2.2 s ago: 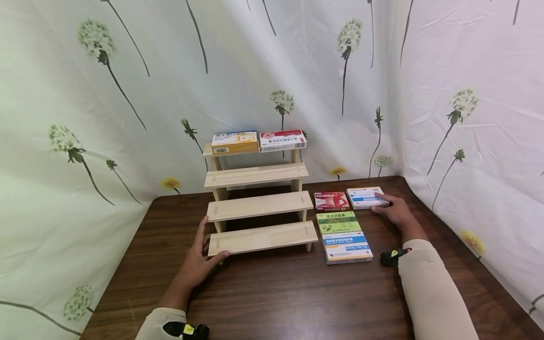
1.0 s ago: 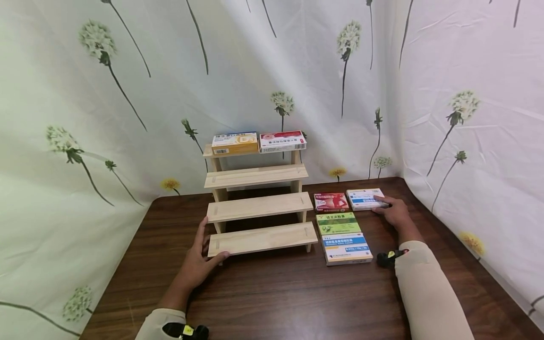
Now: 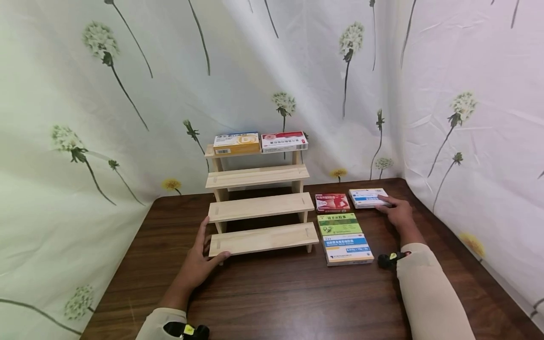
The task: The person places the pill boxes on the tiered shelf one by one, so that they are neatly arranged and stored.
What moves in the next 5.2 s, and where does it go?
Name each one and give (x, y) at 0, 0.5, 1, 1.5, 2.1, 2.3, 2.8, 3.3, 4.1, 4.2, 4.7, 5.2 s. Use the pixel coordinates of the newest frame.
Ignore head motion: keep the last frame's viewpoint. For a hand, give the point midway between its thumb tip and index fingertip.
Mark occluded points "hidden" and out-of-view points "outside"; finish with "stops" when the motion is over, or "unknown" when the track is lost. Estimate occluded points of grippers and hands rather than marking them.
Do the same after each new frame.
white pill box with blue stripe: (369, 197) (370, 193) (370, 191) (371, 188) (368, 186) (367, 183) (362, 176) (354, 171) (338, 169) (335, 169) (320, 170) (305, 170)
right hand: (367, 199) (369, 196) (368, 193) (369, 191) (368, 188) (366, 186) (361, 181) (352, 174) (336, 171) (334, 171) (317, 173) (302, 175)

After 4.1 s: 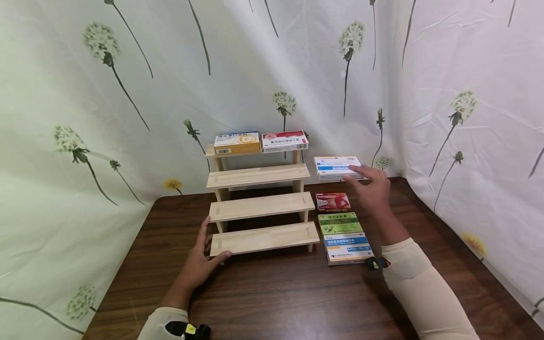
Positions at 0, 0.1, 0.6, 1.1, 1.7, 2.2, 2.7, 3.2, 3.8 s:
white pill box with blue stripe: (338, 168) (335, 168) (320, 169) (306, 169) (287, 170) (267, 173) (249, 174) (237, 174) (233, 174)
right hand: (336, 171) (334, 170) (318, 172) (302, 175) (284, 175) (264, 178) (246, 177) (233, 177) (230, 178)

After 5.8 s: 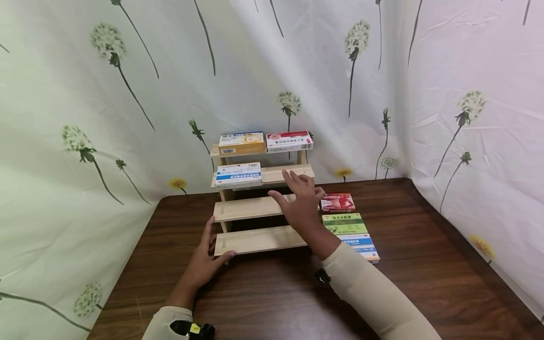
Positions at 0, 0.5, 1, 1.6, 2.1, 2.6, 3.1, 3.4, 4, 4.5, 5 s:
right hand: (265, 180) (280, 184) (297, 192) (314, 202) (330, 210) (339, 222) (348, 237) (351, 242) (352, 246) (353, 249) (354, 253)

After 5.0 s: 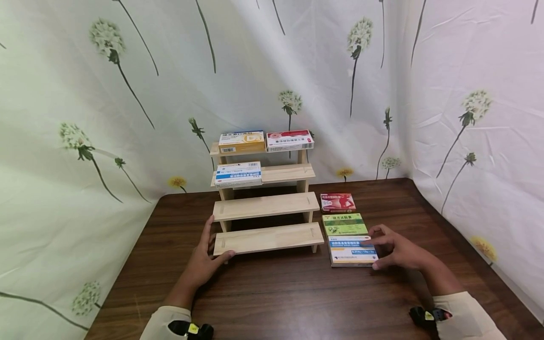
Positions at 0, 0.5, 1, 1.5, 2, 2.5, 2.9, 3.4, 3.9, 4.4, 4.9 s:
blue, white and orange pill box: (354, 251) (354, 251) (353, 252) (353, 252) (352, 253) (354, 246) (356, 240) (356, 224) (354, 208) (345, 193) (334, 179)
right hand: (354, 254) (355, 255) (354, 256) (355, 258) (355, 256) (358, 250) (360, 244) (361, 227) (359, 212) (351, 196) (341, 182)

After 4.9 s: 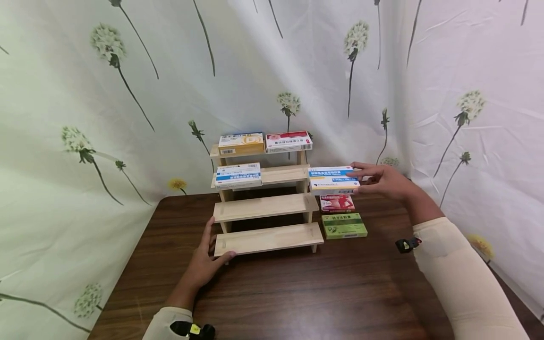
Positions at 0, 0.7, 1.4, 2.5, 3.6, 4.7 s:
blue, white and orange pill box: (333, 179) (315, 172) (299, 170) (290, 170) stops
right hand: (340, 182) (321, 175) (306, 170) (295, 171) (304, 169) (324, 184)

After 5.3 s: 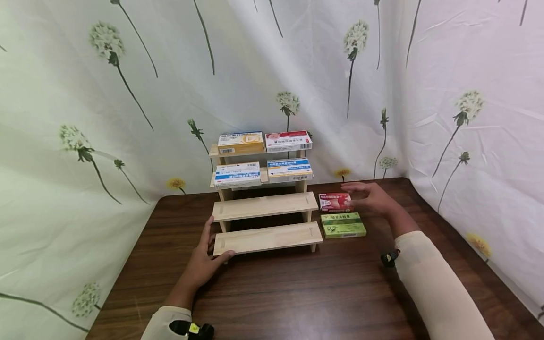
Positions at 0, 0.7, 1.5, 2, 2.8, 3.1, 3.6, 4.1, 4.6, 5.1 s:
right hand: (333, 196) (342, 211) (346, 219) (344, 224) (345, 227) (345, 228) (345, 228) (346, 226) (349, 224) (350, 220)

